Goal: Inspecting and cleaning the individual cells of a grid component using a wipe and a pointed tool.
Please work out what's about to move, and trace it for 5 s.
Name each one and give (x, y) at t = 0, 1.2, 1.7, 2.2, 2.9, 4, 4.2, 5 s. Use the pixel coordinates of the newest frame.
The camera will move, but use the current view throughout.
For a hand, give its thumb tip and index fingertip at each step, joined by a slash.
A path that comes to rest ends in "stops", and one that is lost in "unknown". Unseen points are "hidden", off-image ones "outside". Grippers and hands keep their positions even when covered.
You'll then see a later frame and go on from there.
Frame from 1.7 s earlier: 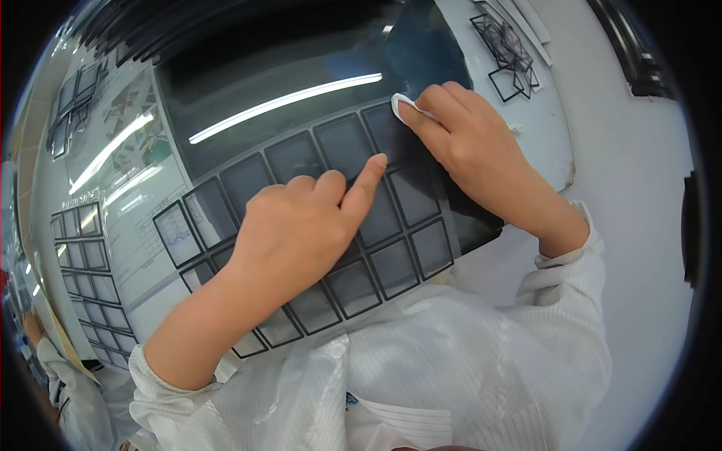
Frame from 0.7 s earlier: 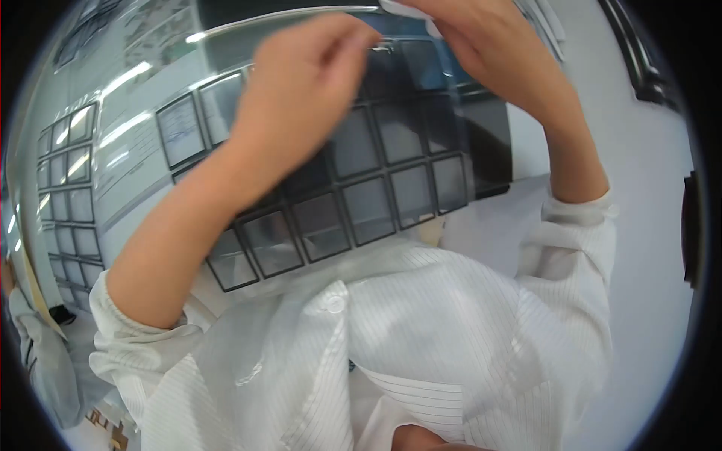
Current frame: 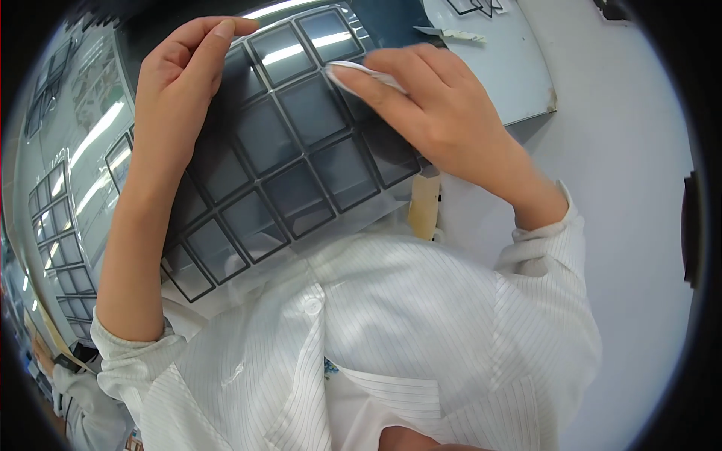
white wipe: (367, 73) (387, 103) (431, 99) (370, 133) (391, 120) (405, 154) (407, 160) (353, 166)
left hand: (229, 26)/(253, 28) (215, 33)/(236, 29) (221, 35)/(243, 33) (233, 29)/(255, 28) (242, 24)/(262, 35) (250, 29)/(268, 39) (254, 23)/(272, 34) (249, 27)/(267, 39)
right hand: (382, 113)/(335, 89) (423, 140)/(387, 106) (460, 115)/(421, 88) (403, 154)/(357, 137) (420, 136)/(378, 121) (386, 144)/(377, 142) (392, 133)/(384, 133) (341, 164)/(333, 152)

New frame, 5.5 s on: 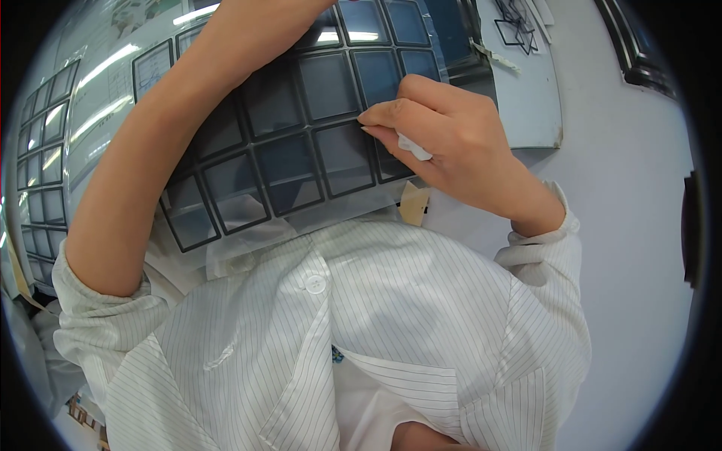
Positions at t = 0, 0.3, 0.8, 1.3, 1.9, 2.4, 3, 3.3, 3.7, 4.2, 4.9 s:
clear sheet with full grid of black frames: (302, 92) (303, 93) (302, 93) (305, 91) (302, 91) (303, 93) (261, 100) (304, 106) (299, 94) (301, 98) (306, 100)
white wipe: (413, 147) (403, 151) (422, 126) (388, 151) (419, 107) (369, 122) (377, 125) (370, 129) (371, 125) (369, 127) (378, 128)
left hand: outside outside outside/(353, 0) outside/(356, 0) outside outside outside (343, 5)/(348, 18) stops
right hand: (383, 133)/(381, 123) (382, 132)/(380, 123) (406, 118)/(399, 108) (387, 124)/(381, 116) (392, 114)/(395, 95) (376, 126)/(364, 112) (385, 114)/(374, 105) (380, 126)/(369, 119) (373, 127)/(363, 122) (377, 133)/(365, 128) (382, 133)/(372, 134)

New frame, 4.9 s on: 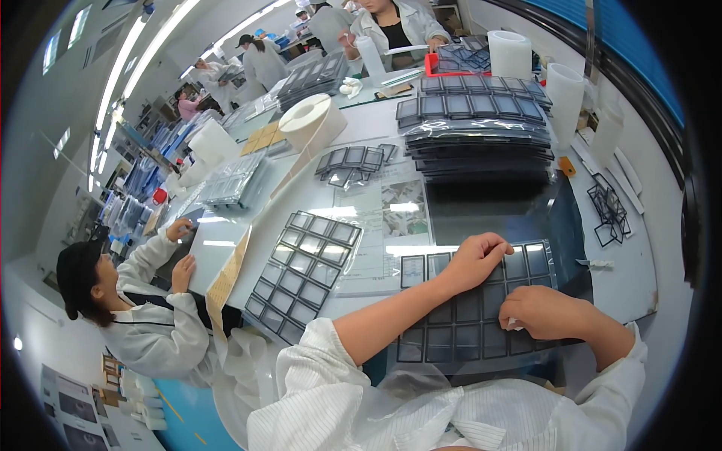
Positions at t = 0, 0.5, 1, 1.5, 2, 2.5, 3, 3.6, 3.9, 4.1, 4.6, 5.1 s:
white wipe: (514, 324) (515, 318) (516, 314) (516, 315) (517, 315) (515, 316) (520, 316) (530, 308) (520, 318) (520, 316) (503, 305) (489, 329)
left hand: (505, 247)/(508, 252) (506, 246)/(510, 252) (503, 248)/(507, 253) (504, 248)/(507, 253) (504, 249)/(508, 254) (504, 248)/(508, 254) (505, 244)/(508, 251) (504, 245)/(507, 249) (505, 242)/(510, 246) (506, 241)/(509, 248) (508, 239)/(511, 248) (502, 230)/(510, 239)
right hand: (516, 326)/(511, 326) (514, 325)/(507, 325) (514, 329)/(506, 326) (511, 330)/(506, 325) (514, 330)/(509, 325) (512, 330)/(508, 325) (521, 327)/(510, 325) (521, 312)/(520, 306) (515, 321)/(511, 317) (520, 315)/(513, 312) (494, 313)/(490, 308) (490, 324)/(482, 321)

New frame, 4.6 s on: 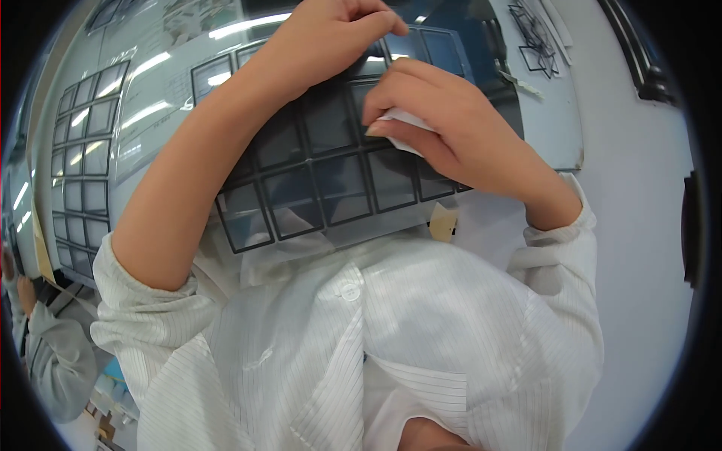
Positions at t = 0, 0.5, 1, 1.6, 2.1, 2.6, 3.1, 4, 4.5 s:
white wipe: (404, 122) (363, 172) (297, 175) (278, 175) (235, 195) (225, 225) (269, 198) (368, 147) (298, 93)
left hand: (400, 16)/(402, 34) (385, 4)/(398, 22) (391, 5)/(405, 19) (394, 8)/(404, 21) (395, 7)/(406, 19) (397, 5)/(410, 17) (393, 4)/(410, 19) outside unknown
right hand: (386, 137)/(379, 128) (379, 155)/(366, 152) (328, 158)/(312, 159) (348, 131)/(331, 132) (305, 153)/(292, 157) (291, 164)/(273, 172) (309, 175)/(258, 176) (430, 155)/(394, 142) (295, 180)/(266, 174)

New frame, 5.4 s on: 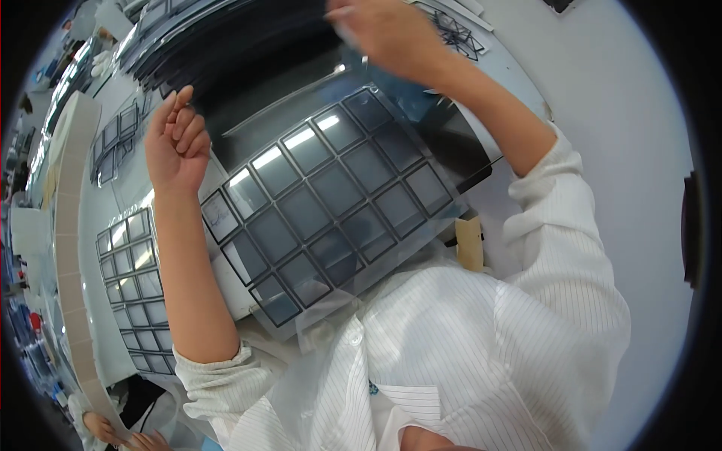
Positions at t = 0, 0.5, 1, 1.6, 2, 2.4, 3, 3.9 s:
clear sheet with full grid of black frames: (320, 200) (320, 200) (320, 200) (321, 200) (322, 201) (310, 211) (318, 127) (318, 127)
white wipe: (346, 32) (486, 66) (513, 85) stops
pointed tool with white wrapped handle: (442, 92) (442, 92) (434, 77) (353, 70) (353, 76) (367, 60) (373, 12) (347, 50)
left hand: (168, 100)/(185, 92) (191, 111)/(206, 108) (138, 176)/(154, 169) (265, 316)/(278, 319) (281, 313)/(297, 320) (259, 338)/(276, 345) (272, 240)/(275, 267) (91, 270)/(96, 270)
right hand: (337, 20)/(339, 12) (475, 64)/(474, 51) (437, 79)/(436, 74) (365, 80)/(373, 72) (364, 88)/(368, 77) (362, 77)/(374, 77) (364, 27)/(372, 20) (343, 74)/(347, 65)

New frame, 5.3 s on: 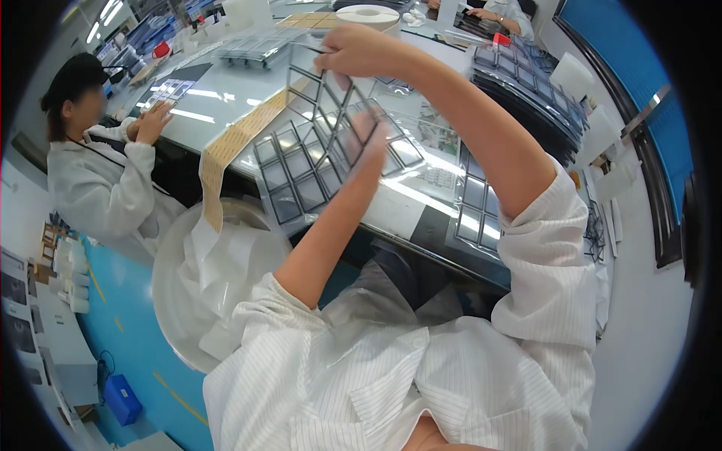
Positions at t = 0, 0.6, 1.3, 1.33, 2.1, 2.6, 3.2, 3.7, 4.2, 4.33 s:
pointed tool with white wrapped handle: (322, 48) (485, 15) (571, 277) (568, 284) (576, 314) (577, 314) (575, 309) (565, 292) (567, 283) (568, 284)
clear grid sheet with one black frame missing: (344, 113) (356, 65) (459, 275) (460, 277) (486, 315) (485, 316) (478, 306) (455, 281) (462, 270) (464, 270)
left hand: (383, 136)/(372, 114) (266, 128)/(304, 108) (372, 259)/(383, 270) (376, 263)/(385, 275) (413, 294)/(417, 311) (416, 295)/(419, 310) (405, 282)/(410, 297) (379, 251)/(385, 263) (383, 235)/(384, 251) (383, 234)/(385, 248)
right hand: (314, 61)/(321, 69) outside/(424, 8) (561, 261)/(551, 281) (559, 268)/(550, 288) (566, 298)/(559, 318) (567, 298)/(557, 312) (565, 292)/(556, 311) (556, 276)/(547, 297) stops

